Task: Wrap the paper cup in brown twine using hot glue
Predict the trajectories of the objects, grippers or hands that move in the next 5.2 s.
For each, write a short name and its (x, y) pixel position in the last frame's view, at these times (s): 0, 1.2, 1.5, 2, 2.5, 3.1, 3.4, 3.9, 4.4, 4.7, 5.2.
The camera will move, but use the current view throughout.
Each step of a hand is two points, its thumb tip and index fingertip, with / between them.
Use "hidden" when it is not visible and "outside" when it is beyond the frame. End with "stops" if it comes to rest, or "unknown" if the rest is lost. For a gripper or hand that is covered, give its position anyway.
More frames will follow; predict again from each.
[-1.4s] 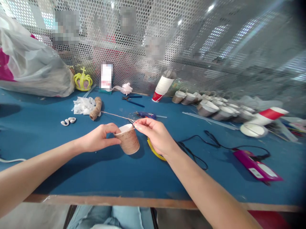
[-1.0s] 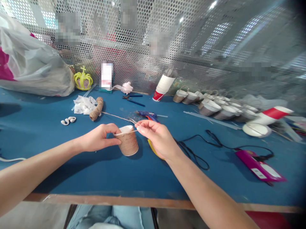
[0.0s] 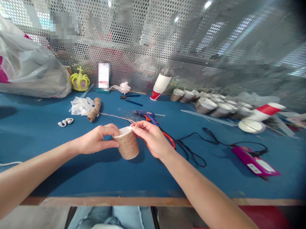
twine-wrapped paper cup: (127, 143) (124, 146) (123, 146) (124, 141) (124, 141) (123, 143) (123, 144) (123, 145) (123, 150) (121, 145) (123, 144)
brown twine bundle: (95, 110) (95, 110) (95, 110) (95, 110) (95, 110) (95, 110) (95, 110) (94, 114) (105, 103) (117, 101) (117, 101)
left hand: (120, 144)/(120, 144) (123, 150)/(124, 141) (123, 142)/(123, 141) (121, 141)/(121, 141) (121, 142)/(121, 142) (122, 139)/(121, 142) (120, 140)/(119, 144) (120, 147)/(118, 152) (121, 147)/(119, 151) (120, 138)/(116, 142) (121, 138)/(119, 142)
right hand: (132, 128)/(134, 129) (126, 129)/(127, 133) (125, 132)/(127, 135) (127, 130)/(129, 134) (126, 131)/(129, 132) (123, 133)/(123, 132) (123, 129)/(122, 128) (99, 109)/(92, 108) (112, 101)/(110, 100) (121, 86)/(121, 80) (147, 114)/(146, 111)

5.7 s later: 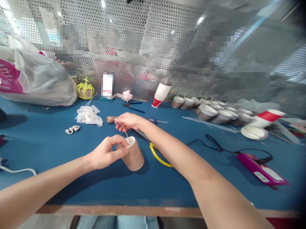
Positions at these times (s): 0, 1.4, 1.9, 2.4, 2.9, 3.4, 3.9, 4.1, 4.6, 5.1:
twine-wrapped paper cup: (132, 154) (131, 148) stops
brown twine bundle: (117, 120) (112, 105) stops
blue hot glue gun: (152, 122) (152, 122) (163, 131) (160, 143) (158, 148) (159, 145) (157, 148) (159, 144) (159, 143) (157, 148)
left hand: (128, 148)/(126, 152) (127, 144)/(125, 146) (126, 143)/(124, 146) (127, 142)/(125, 145) (126, 142)/(124, 146) (126, 142)/(126, 145) (125, 143)/(124, 146) stops
right hand: (113, 119)/(116, 123) (152, 121)/(153, 119) (156, 137)/(155, 136) (155, 149)/(154, 153) (151, 152)/(153, 158) (153, 151)/(152, 156) (152, 153)/(152, 158) (153, 150)/(154, 155) (154, 150)/(156, 157) (152, 153)/(156, 160)

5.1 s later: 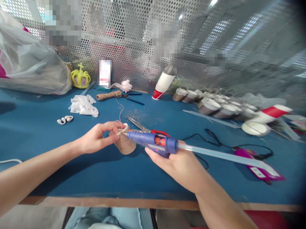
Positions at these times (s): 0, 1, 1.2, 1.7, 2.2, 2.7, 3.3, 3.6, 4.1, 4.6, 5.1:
blue hot glue gun: (155, 142) (158, 136) (158, 131) (158, 131) (159, 131) (159, 135) (155, 142) (157, 141) (159, 133) (155, 142) (158, 131)
right hand: (149, 147)/(152, 154) (151, 143)/(160, 152) (151, 139)/(158, 148) (151, 139)/(159, 148) (152, 140)/(160, 149) (152, 142)/(162, 153) (149, 149)/(157, 159) (150, 147)/(156, 156) (151, 141)/(160, 151) (149, 149)/(158, 159) (151, 139)/(158, 148)

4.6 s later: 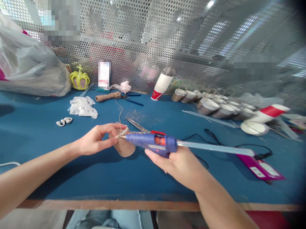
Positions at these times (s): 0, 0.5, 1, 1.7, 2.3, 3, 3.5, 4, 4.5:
twine-wrapped paper cup: (124, 143) (124, 143) (125, 143) (125, 143) (125, 144) (126, 148) (128, 151) (129, 151) (131, 148)
blue hot glue gun: (154, 143) (157, 132) (156, 131) (149, 114) (148, 117) stops
left hand: (119, 139)/(115, 144) (118, 139)/(114, 144) (119, 139)/(115, 143) (119, 141)/(114, 145) (119, 143)/(114, 146) (121, 141)/(118, 145) (119, 142)/(120, 146) (118, 141)/(123, 145) (117, 139)/(123, 141)
right hand: (148, 150)/(157, 160) (150, 140)/(157, 149) (149, 138)/(155, 145) (145, 111)/(150, 119) (114, 125)/(118, 133) (135, 127)/(136, 128) (133, 129)/(136, 132) (134, 128)/(136, 130) (137, 125)/(140, 128)

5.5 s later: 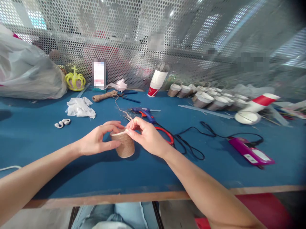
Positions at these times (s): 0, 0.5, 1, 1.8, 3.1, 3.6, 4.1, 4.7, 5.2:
twine-wrapped paper cup: (124, 143) (122, 145) (121, 146) (122, 141) (125, 147) (124, 140) (124, 137) (122, 133) (122, 134)
blue hot glue gun: (145, 114) (145, 114) (145, 114) (143, 113) (144, 114) (143, 112) (155, 116) (146, 135) (144, 138)
left hand: (120, 143)/(120, 138) (119, 140)/(117, 141) (121, 139)/(119, 139) (117, 136)/(117, 137) (122, 147)/(120, 147) (120, 143)/(120, 142) (119, 139)/(117, 141) (118, 135)/(117, 137) (118, 135)/(118, 137)
right hand: (127, 130)/(133, 132) (124, 129)/(129, 132) (122, 131)/(128, 135) (147, 118)/(147, 118) (112, 123)/(112, 126) (144, 114)/(145, 113) (148, 122)/(148, 124) (141, 142)/(142, 142) (140, 143)/(143, 144)

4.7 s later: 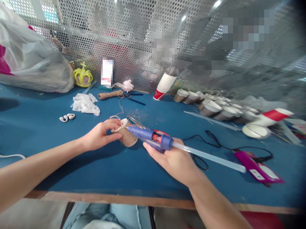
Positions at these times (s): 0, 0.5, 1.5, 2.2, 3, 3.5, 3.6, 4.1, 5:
blue hot glue gun: (152, 138) (150, 141) (154, 140) (159, 133) (159, 131) (159, 132) (159, 133) (155, 140) (158, 130)
right hand: (145, 144)/(147, 145) (144, 146)/(147, 147) (148, 144)/(153, 153) (151, 140)/(155, 149) (150, 137)/(154, 145) (150, 140)/(154, 147) (150, 141)/(154, 148) (147, 146)/(154, 158) (150, 136)/(155, 146)

